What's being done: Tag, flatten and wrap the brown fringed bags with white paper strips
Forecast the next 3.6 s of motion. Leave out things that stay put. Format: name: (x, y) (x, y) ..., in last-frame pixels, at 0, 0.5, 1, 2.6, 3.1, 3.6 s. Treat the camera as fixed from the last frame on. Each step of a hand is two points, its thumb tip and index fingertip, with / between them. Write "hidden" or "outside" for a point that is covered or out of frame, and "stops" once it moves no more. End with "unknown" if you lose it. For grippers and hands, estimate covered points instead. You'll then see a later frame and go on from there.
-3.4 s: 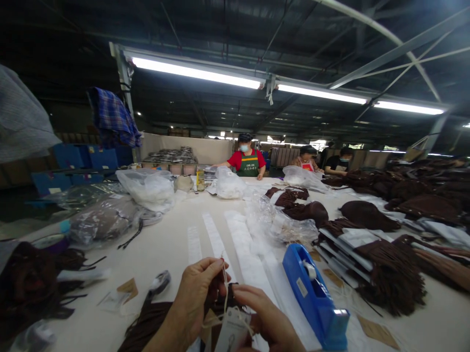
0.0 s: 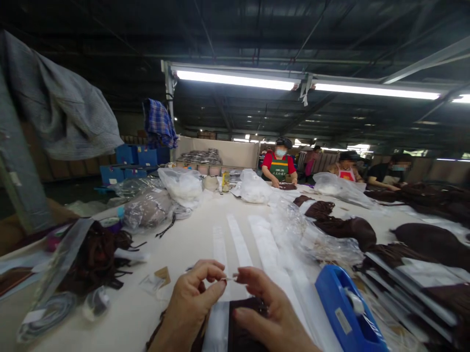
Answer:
brown fringed bag: (220, 330) (220, 330) (220, 330) (220, 330) (205, 334) (195, 338)
left hand: (225, 283)/(225, 286) (203, 306)/(205, 311) (201, 313)/(199, 317) (204, 307)/(199, 326) (178, 316)/(184, 293) (162, 310)/(177, 295)
right hand: (241, 310)/(241, 276) (192, 327)/(194, 344) (192, 343)/outside unknown

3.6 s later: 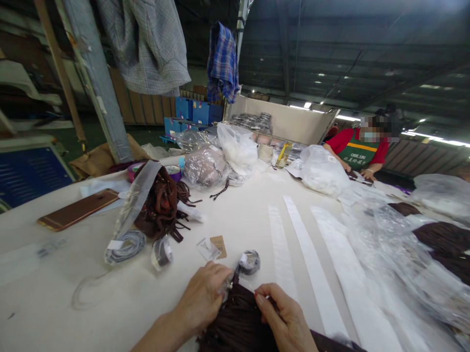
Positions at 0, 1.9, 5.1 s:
brown fringed bag: (246, 328) (286, 340) outside
left hand: (218, 289)/(234, 277) (241, 276)/(246, 269) (276, 324)/(266, 333)
right hand: (257, 291)/(256, 306) outside unknown

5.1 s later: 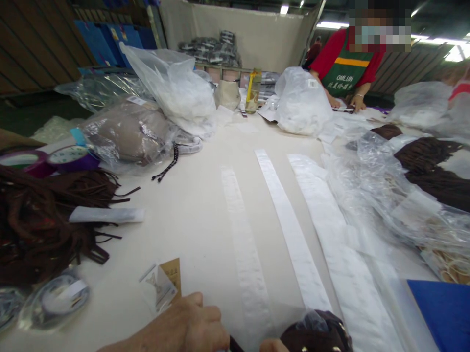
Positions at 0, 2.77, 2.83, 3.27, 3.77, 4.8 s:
brown fringed bag: (294, 340) (234, 347) (227, 345) outside outside outside

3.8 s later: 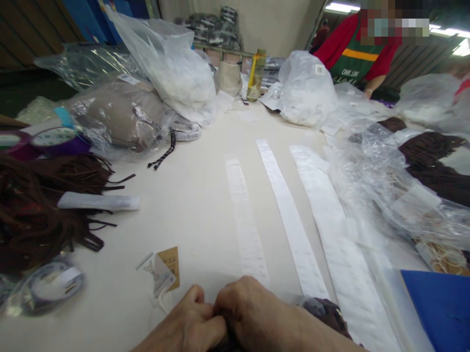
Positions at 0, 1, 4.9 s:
brown fringed bag: (231, 342) outside hidden
brown fringed bag: (38, 210) (38, 210) (15, 214)
left hand: outside outside/(245, 323) outside
right hand: (236, 323)/(216, 334) outside/(246, 340) unknown

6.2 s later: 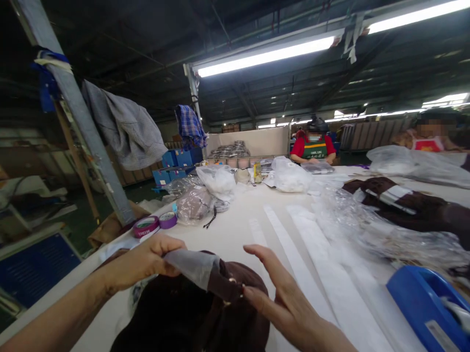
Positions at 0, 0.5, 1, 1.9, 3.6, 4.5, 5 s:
brown fringed bag: (197, 311) (226, 323) (240, 320) (243, 326) (243, 333) (247, 328) (239, 301)
left hand: (182, 275)/(181, 274) (211, 264)/(216, 241) (193, 281)/(202, 265) (231, 293)/(235, 274) unknown
right hand: (250, 298)/(245, 257) (250, 282)/(243, 283) (269, 287)/(263, 296) (262, 295)/(247, 286) outside/(233, 350) outside (260, 293)/(261, 288)

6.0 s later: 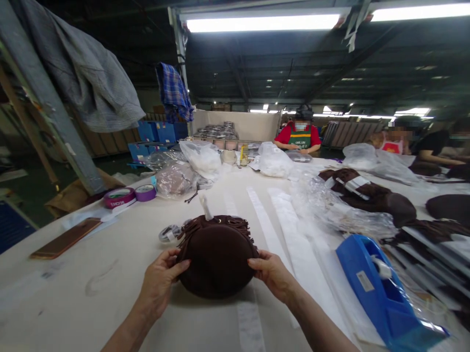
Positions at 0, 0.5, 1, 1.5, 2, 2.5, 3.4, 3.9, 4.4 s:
brown fringed bag: (217, 256) (213, 258) (214, 260) (213, 261) (209, 264) (208, 266) (208, 268) (206, 258) (210, 265)
left hand: (191, 260)/(183, 253) (187, 274)/(172, 276) (189, 265)/(183, 256) (188, 268)/(188, 262) (177, 280)/(169, 276) (179, 281)/(172, 280) (170, 286)/(164, 288) (171, 284)/(159, 291) (210, 261)/(211, 263)
right hand: (247, 262)/(246, 256) (238, 264)/(246, 255) (237, 267)/(242, 258) (243, 263)/(249, 261) (237, 275)/(245, 268) (236, 277)/(242, 269) stops

